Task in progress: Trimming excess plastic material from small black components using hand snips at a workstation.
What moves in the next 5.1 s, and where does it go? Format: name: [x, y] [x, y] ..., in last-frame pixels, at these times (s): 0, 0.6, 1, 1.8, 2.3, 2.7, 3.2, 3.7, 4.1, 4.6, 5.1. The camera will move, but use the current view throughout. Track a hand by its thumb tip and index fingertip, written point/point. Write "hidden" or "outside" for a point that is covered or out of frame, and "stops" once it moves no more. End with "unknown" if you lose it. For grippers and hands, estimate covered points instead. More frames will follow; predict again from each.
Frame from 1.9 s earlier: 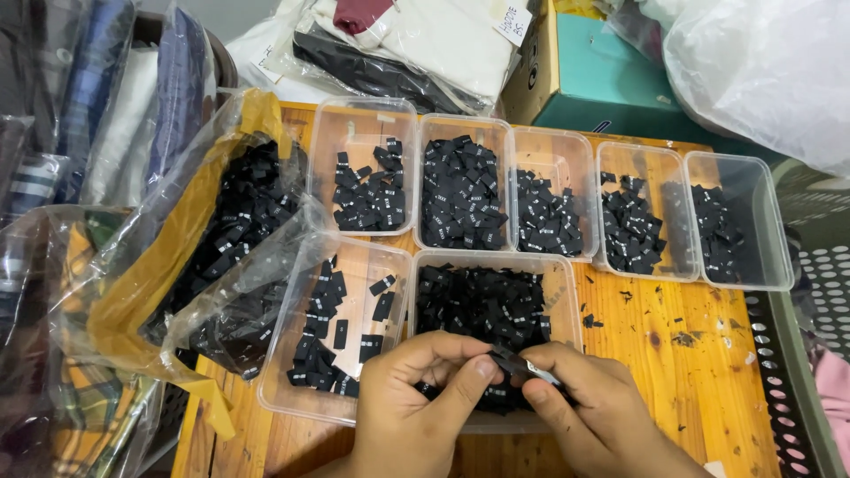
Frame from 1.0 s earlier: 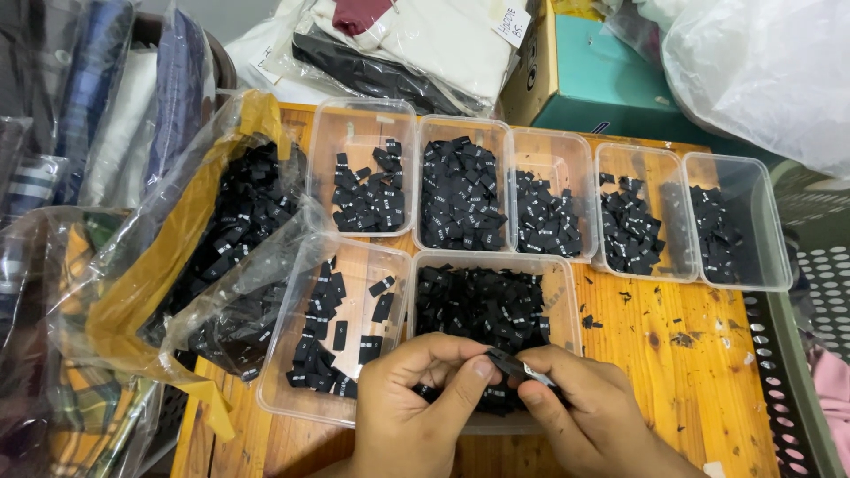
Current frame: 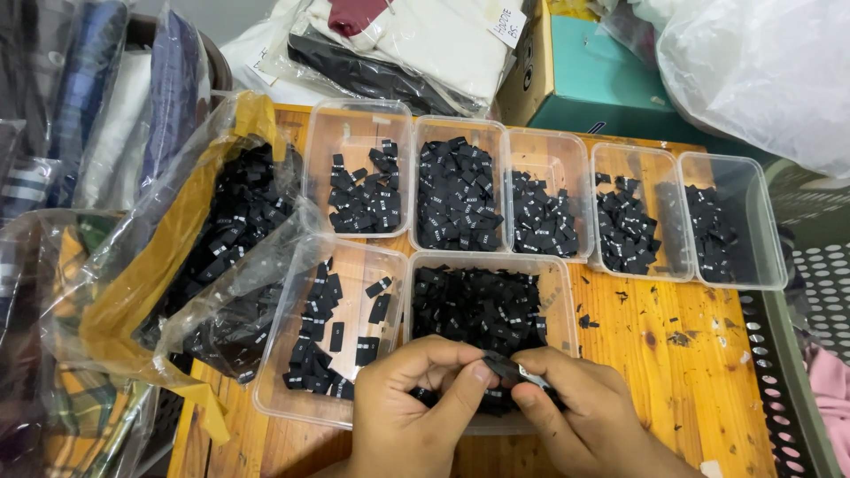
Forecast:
black metal hand snips: [529, 376] [529, 377] [529, 378] [551, 363] [559, 289] [521, 216] [477, 365] [562, 329] [585, 322] [538, 345] [538, 343]
small black label: [490, 362] [491, 365] [491, 366] [502, 355] [527, 296] hidden hidden hidden hidden hidden hidden
small black label: hidden hidden hidden hidden hidden [412, 366] [434, 357] [505, 337] [503, 321] stops
left hand: [484, 363]/[490, 363] [490, 368]/[492, 368] [490, 368]/[493, 368] [503, 384]/[498, 337] [449, 350]/[470, 343] [400, 324]/[445, 315] [399, 316]/[461, 292] [525, 348]/[536, 304] [508, 337]/[506, 296] [492, 330]/[501, 330] [492, 328]/[500, 321]
right hand: [521, 391]/[504, 374] [521, 392]/[505, 376] [520, 393]/[505, 376] [525, 378]/[514, 364] [530, 303]/[528, 307] [509, 225]/[509, 189] [449, 385]/[438, 348] [519, 337]/[506, 326] [556, 330]/[530, 300] [541, 359]/[515, 338] [540, 359]/[522, 335]

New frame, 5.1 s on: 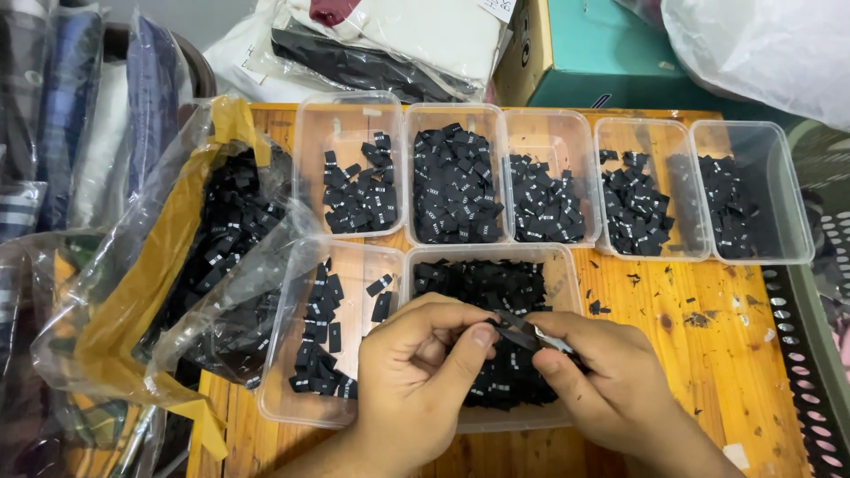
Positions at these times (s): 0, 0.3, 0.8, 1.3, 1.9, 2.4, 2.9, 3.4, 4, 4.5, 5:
black metal hand snips: [539, 339] [534, 339] [532, 343] [532, 345] [531, 347] [531, 348] [535, 346] [533, 347] [635, 295] [594, 321] [569, 346]
small black label: [493, 325] [490, 327] [492, 333] [491, 334] [491, 336] [490, 335] [493, 335] [496, 337] [508, 343] [500, 335] [518, 359]
left hand: [484, 330]/[493, 322] [483, 332]/[487, 321] [486, 339]/[486, 331] [484, 341]/[488, 333] [484, 341]/[487, 337] [483, 337]/[490, 337] [485, 339]/[489, 335] [491, 342]/[495, 342] [504, 350]/[509, 335] [505, 348]/[478, 285] [519, 369]/[508, 312]
right hand: [541, 355]/[523, 330] [533, 358]/[520, 331] [530, 362]/[512, 337] [528, 362]/[510, 342] [529, 367]/[510, 343] [528, 367]/[513, 343] [534, 363]/[516, 338] [532, 363]/[514, 341] [671, 290]/[591, 284] [571, 341]/[552, 308] [532, 356]/[534, 358]

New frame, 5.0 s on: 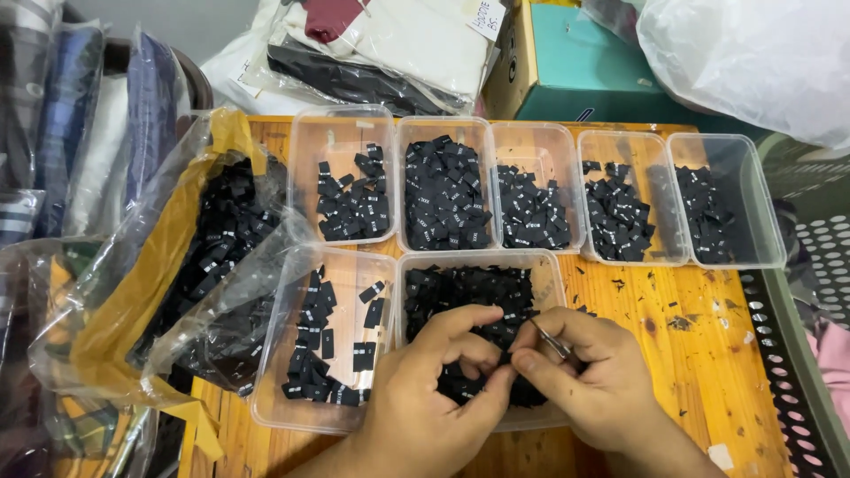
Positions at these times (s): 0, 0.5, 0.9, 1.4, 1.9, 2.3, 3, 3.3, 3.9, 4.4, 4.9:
black metal hand snips: [555, 345] [538, 331] [552, 332] [566, 327] [573, 329] [565, 355] [569, 354] [572, 355] [577, 356] [573, 356] [567, 336]
small black label: [506, 357] [488, 336] [497, 328] [512, 348] [521, 333] [504, 341] [511, 354] [510, 354] [511, 356] [510, 355] [514, 338]
left hand: [506, 365]/[495, 310] [489, 347]/[482, 341] [489, 345]/[498, 319] [492, 348]/[500, 316] [500, 352]/[499, 318] [493, 348]/[496, 332] [496, 364]/[500, 343] [496, 365]/[499, 343] [493, 364]/[500, 345] [493, 364]/[497, 345] [478, 355]/[482, 328]
right hand: [520, 356]/[522, 358] [567, 332]/[506, 330] [525, 348]/[522, 324] [529, 335]/[530, 338] [533, 337]/[533, 334] [524, 357]/[522, 340] [514, 372]/[526, 336] [518, 370]/[523, 337] [516, 369]/[527, 336] [518, 369]/[524, 339] [528, 345]/[529, 339]

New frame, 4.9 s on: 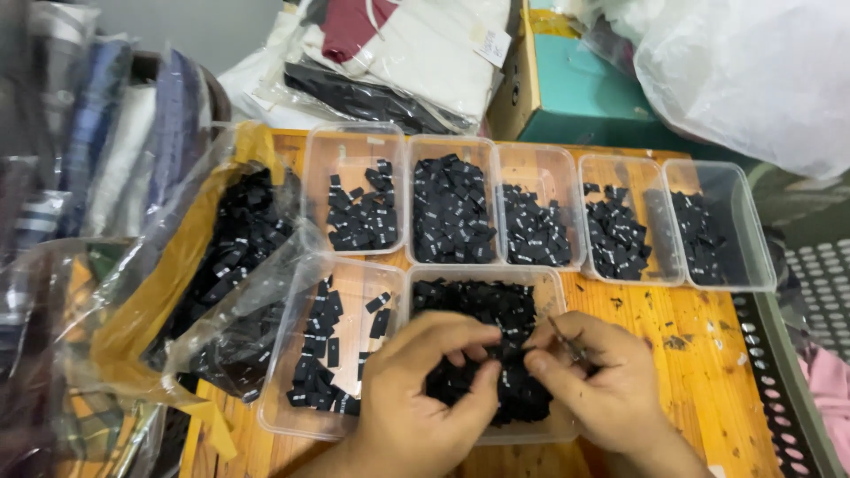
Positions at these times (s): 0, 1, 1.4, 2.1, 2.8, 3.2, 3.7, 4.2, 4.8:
black metal hand snips: [571, 348] [588, 240] [591, 312] [567, 339] [582, 355] [579, 353] [585, 356] [584, 364] [581, 381]
left hand: [490, 361]/[496, 335] [433, 331]/[437, 323] [462, 395]/[465, 404] [433, 391]/[444, 406] [486, 371]/[488, 328] [499, 374]/[505, 343] [491, 368]/[499, 333] [488, 365]/[496, 330] [480, 359]/[491, 333]
right hand: [534, 356]/[534, 351] [569, 241]/[539, 230] [544, 314]/[532, 298] [521, 326]/[513, 317] [528, 355]/[513, 339] [520, 353]/[522, 353] [523, 357]/[519, 348] [521, 344]/[515, 340] [520, 346]/[516, 346]

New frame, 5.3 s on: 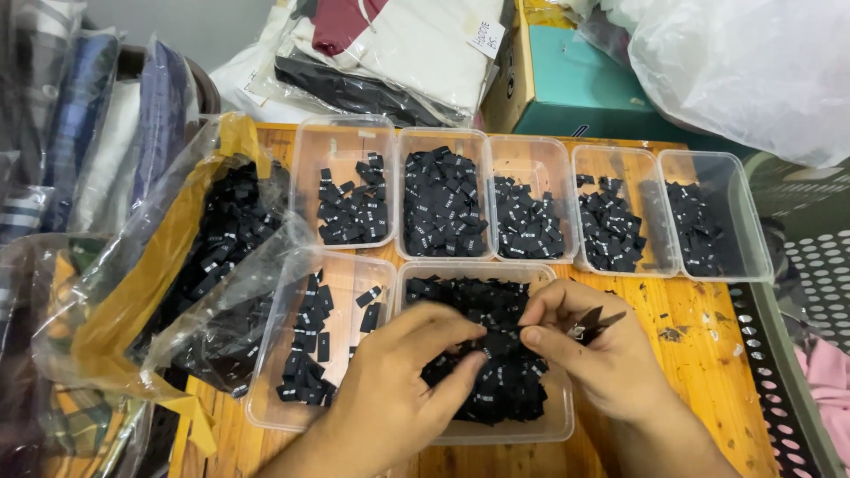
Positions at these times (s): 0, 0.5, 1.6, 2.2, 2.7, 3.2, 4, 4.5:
black metal hand snips: [586, 327] [561, 345] [568, 340] [564, 327] [566, 324] [555, 344] [554, 353] [547, 347]
small black label: [501, 341] [491, 336] [489, 340] [492, 347] [491, 340] [478, 346] stops
left hand: [480, 355]/[483, 331] [476, 350]/[482, 329] [472, 351]/[475, 328] [466, 350]/[471, 365] [460, 343]/[473, 335] [468, 348]/[464, 317] [464, 355]/[471, 342] [475, 363]/[464, 309]
right hand: [525, 333]/[527, 330] [508, 338]/[509, 336] [509, 347]/[505, 347] [515, 341]/[522, 349] [502, 342]/[525, 335] [489, 355]/[495, 332] [491, 352]/[488, 335] [490, 352]/[488, 349]

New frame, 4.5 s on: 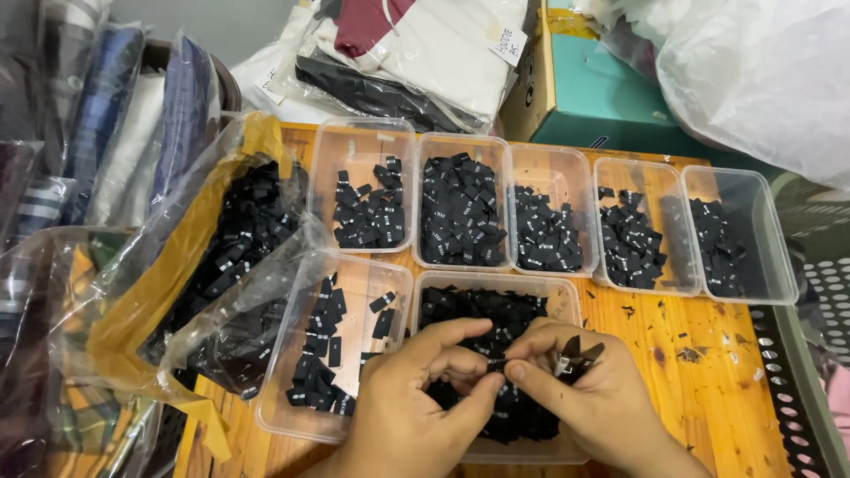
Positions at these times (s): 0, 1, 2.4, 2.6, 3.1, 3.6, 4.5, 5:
left hand: [498, 378]/[489, 322] [493, 375]/[476, 354] [502, 377]/[496, 346] [493, 365]/[498, 354] [493, 367]/[499, 360] stops

